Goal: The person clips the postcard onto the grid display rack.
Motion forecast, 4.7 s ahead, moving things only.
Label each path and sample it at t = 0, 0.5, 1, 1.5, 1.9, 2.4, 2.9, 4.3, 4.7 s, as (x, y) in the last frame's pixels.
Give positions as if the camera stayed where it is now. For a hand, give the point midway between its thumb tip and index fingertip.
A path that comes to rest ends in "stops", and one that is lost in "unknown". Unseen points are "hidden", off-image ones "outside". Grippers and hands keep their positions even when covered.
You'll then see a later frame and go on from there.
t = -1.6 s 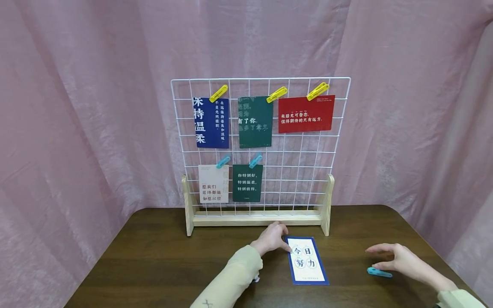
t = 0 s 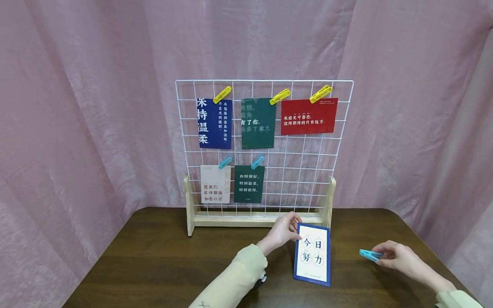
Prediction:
white postcard with blue border: (313, 254) (305, 239) (296, 224) (290, 210) (290, 205) (294, 194) (294, 191) (295, 188) (296, 187)
light blue clothespin: (371, 255) (360, 243) (354, 223) (347, 206) (335, 196) (322, 184) (316, 173) (311, 168) (312, 166)
left hand: (298, 229) (293, 216) (284, 203) (278, 189) (277, 183) (281, 174) stops
right hand: (370, 256) (358, 241) (355, 223) (346, 206) (335, 196) (323, 185) (318, 173) (314, 166) (315, 165)

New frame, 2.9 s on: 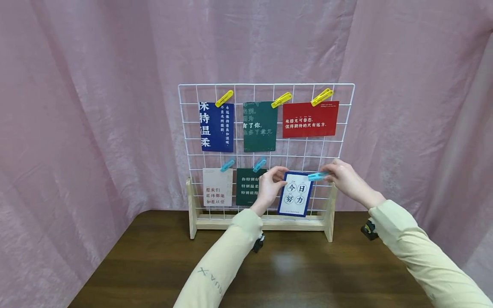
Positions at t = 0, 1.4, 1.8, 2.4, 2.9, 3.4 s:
light blue clothespin: (318, 176) (313, 170) (314, 169) (313, 167) stops
right hand: (320, 176) (316, 169) (317, 168) (316, 167) stops

